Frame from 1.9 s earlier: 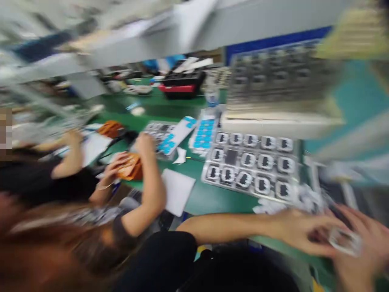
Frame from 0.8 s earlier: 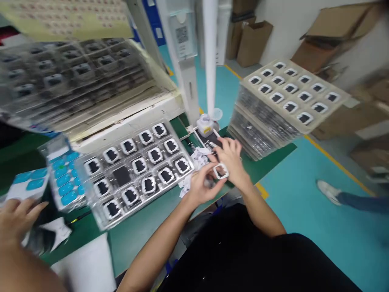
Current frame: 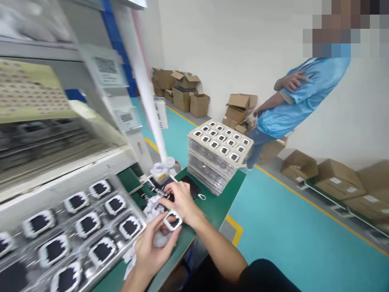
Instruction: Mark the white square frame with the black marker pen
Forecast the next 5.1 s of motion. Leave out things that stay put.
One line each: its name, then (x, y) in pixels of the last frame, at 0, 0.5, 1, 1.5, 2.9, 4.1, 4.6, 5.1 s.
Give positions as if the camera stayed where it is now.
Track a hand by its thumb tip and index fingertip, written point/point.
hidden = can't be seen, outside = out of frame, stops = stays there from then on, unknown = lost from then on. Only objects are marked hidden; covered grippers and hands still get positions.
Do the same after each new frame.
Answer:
white square frame: (173, 220) (174, 218) (173, 212) (116, 206) stops
black marker pen: hidden (177, 192) (192, 185) hidden (148, 206) (146, 202) (149, 203) (148, 199)
left hand: (177, 223)/(169, 211) (182, 223)/(172, 209) (179, 223)/(166, 204) (128, 214)/(111, 196) (125, 209)/(116, 197) stops
right hand: (159, 201)/(166, 191) (170, 190)/(172, 186) (189, 185)/(192, 176) unknown

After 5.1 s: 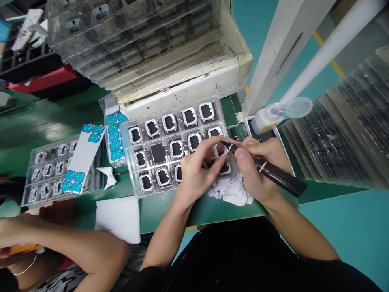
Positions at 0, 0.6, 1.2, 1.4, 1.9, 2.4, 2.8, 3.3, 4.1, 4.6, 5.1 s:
black marker pen: (266, 169) (262, 173) (285, 174) (280, 180) (259, 182) (258, 181) (262, 183) (259, 179) (264, 184) (264, 181) (263, 181)
left hand: (227, 156)/(224, 139) (228, 157)/(223, 139) (233, 163)/(221, 137) (232, 161)/(220, 136) (226, 157)/(225, 138) (225, 156)/(227, 138) (226, 158)/(226, 140) (226, 158)/(225, 142) (235, 165)/(223, 141) (235, 164)/(225, 142) (231, 162)/(226, 143)
right hand: (235, 153)/(244, 170) (234, 155)/(239, 160) (254, 163)/(259, 149) (241, 160)/(249, 151) (228, 161)/(232, 161) (227, 159)/(231, 161) (226, 160)/(232, 161) (227, 158)/(230, 162) (229, 161)/(232, 165) (231, 158)/(233, 160) (231, 157)/(233, 160)

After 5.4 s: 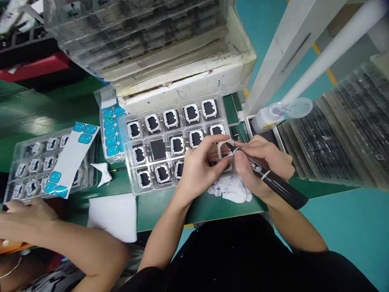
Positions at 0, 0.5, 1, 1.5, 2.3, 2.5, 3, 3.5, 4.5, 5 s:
white square frame: (226, 150) (225, 149) (227, 149) (226, 151) (209, 140) (207, 140) (203, 141) (205, 139) (202, 155) (203, 156)
black marker pen: (267, 176) (257, 179) (254, 184) (274, 180) (258, 139) (259, 140) (265, 151) (273, 179) hidden hidden
left hand: (232, 158)/(229, 140) (230, 157)/(229, 140) (231, 157)/(229, 139) (241, 164)/(228, 138) (224, 151)/(215, 126) (221, 150)/(211, 130) (193, 125)/(215, 119) (195, 131)/(213, 120) (184, 131)/(214, 158) (183, 135)/(214, 160)
right hand: (234, 153)/(239, 157) (230, 155)/(233, 158) (228, 156)/(232, 164) (237, 157)/(245, 161) (267, 131)/(259, 135) (266, 132)/(258, 137) (266, 145)/(259, 143) (245, 165)/(251, 153) unknown

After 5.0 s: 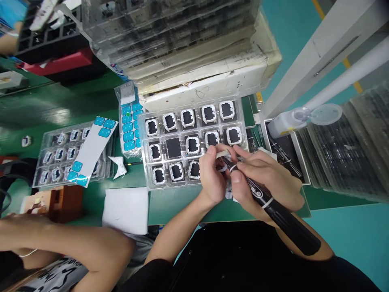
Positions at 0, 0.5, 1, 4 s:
black marker pen: hidden hidden (271, 207) (274, 244)
left hand: (206, 138)/(232, 164) (212, 141)/(233, 164) (214, 146)/(235, 164) unknown

